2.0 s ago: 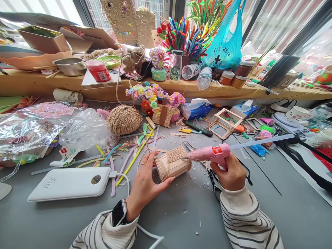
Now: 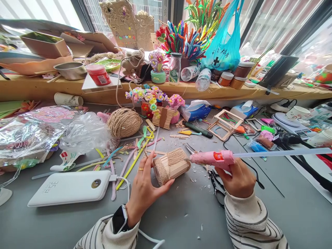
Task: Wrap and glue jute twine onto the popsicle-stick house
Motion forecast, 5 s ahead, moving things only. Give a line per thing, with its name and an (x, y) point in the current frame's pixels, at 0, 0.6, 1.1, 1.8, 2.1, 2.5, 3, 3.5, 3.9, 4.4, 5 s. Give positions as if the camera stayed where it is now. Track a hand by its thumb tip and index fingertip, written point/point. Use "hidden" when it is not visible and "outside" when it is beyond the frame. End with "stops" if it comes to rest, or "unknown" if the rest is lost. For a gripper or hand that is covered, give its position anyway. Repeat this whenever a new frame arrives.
pink hot glue gun: (215, 158) (216, 159) (216, 160) (216, 160) (216, 160) (216, 160) (217, 160) (216, 160) (216, 160) (213, 148) (211, 150)
left hand: (169, 177)/(154, 152) (169, 177)/(154, 152) (169, 177)/(154, 153) (169, 177)/(155, 153) (169, 177)/(154, 153) (169, 177)/(154, 153) (169, 177)/(154, 153) (169, 177)/(154, 153) (168, 177)/(154, 152) (165, 175)/(155, 152) (163, 175)/(156, 150)
right hand: (217, 160)/(221, 153) (217, 161)/(223, 150) (217, 161)/(221, 153) (217, 161)/(222, 155) (218, 161)/(222, 152) (217, 161)/(222, 152) (218, 161)/(224, 152) (217, 161)/(222, 154) (218, 161)/(220, 154) (207, 155)/(214, 157) (209, 153)/(214, 156)

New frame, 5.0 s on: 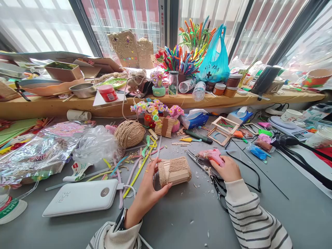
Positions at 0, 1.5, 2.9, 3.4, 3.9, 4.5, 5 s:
left hand: (167, 181)/(160, 158) (143, 172)/(146, 160) (161, 180)/(171, 177) (164, 182)/(170, 178) (163, 178)/(168, 175) stops
right hand: (210, 159)/(216, 161) (214, 156)/(213, 157) (186, 176)/(186, 165) (188, 173)/(187, 175) (189, 170)/(189, 172) (189, 170)/(190, 164) (190, 166)/(186, 167)

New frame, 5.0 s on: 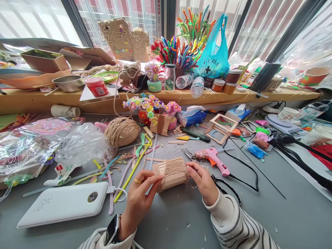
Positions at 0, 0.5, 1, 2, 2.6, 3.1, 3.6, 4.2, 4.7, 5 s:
right hand: (187, 167)/(182, 167) (185, 167)/(179, 170) (184, 169)/(180, 171) (183, 171)/(180, 173) (184, 171)/(178, 172) (184, 171)/(180, 173) stops

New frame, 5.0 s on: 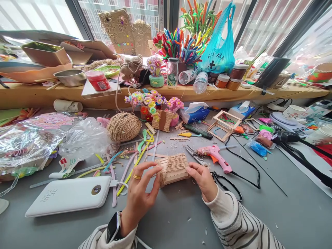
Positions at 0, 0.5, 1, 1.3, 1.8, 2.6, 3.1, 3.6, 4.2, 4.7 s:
left hand: (157, 176)/(162, 169) (166, 170)/(155, 154) (167, 174)/(156, 156) (167, 174)/(157, 156) stops
right hand: (185, 167)/(182, 171) (186, 167)/(182, 170) (183, 171)/(177, 172) (183, 171)/(178, 176) (182, 172)/(176, 173) (202, 157)/(196, 151) (220, 153)/(210, 141) (220, 155)/(208, 143) (193, 163)/(189, 159) (185, 168)/(176, 165)

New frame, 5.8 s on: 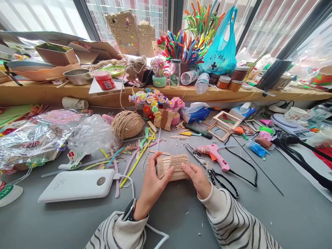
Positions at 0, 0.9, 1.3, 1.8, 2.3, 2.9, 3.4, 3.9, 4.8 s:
right hand: (182, 164)/(174, 161) (178, 167)/(173, 163) (178, 167)/(173, 163) (178, 168)/(173, 165) (177, 168)/(173, 164) (178, 168)/(172, 164) (183, 166)/(179, 172) (182, 168)/(180, 171) (186, 166)/(185, 175)

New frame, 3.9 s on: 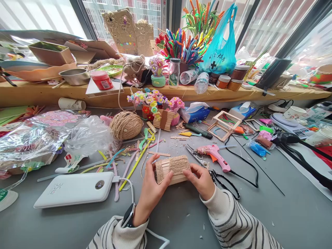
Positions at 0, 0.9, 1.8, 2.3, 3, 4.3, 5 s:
twine-wrapped popsicle-stick house: (173, 170) (173, 170) (173, 170) (173, 168) (174, 167) (179, 167) (179, 169)
left hand: (170, 172)/(157, 155) (170, 171)/(159, 156) (170, 172)/(159, 156) (172, 175)/(157, 155) (173, 173)/(156, 154) (167, 174)/(169, 174) (165, 172)/(167, 173)
right hand: (183, 169)/(180, 173) (187, 168)/(186, 177) (187, 167)/(187, 177) (186, 169)/(183, 172) (188, 169)/(184, 170) (193, 162)/(193, 173) (203, 153)/(203, 158)

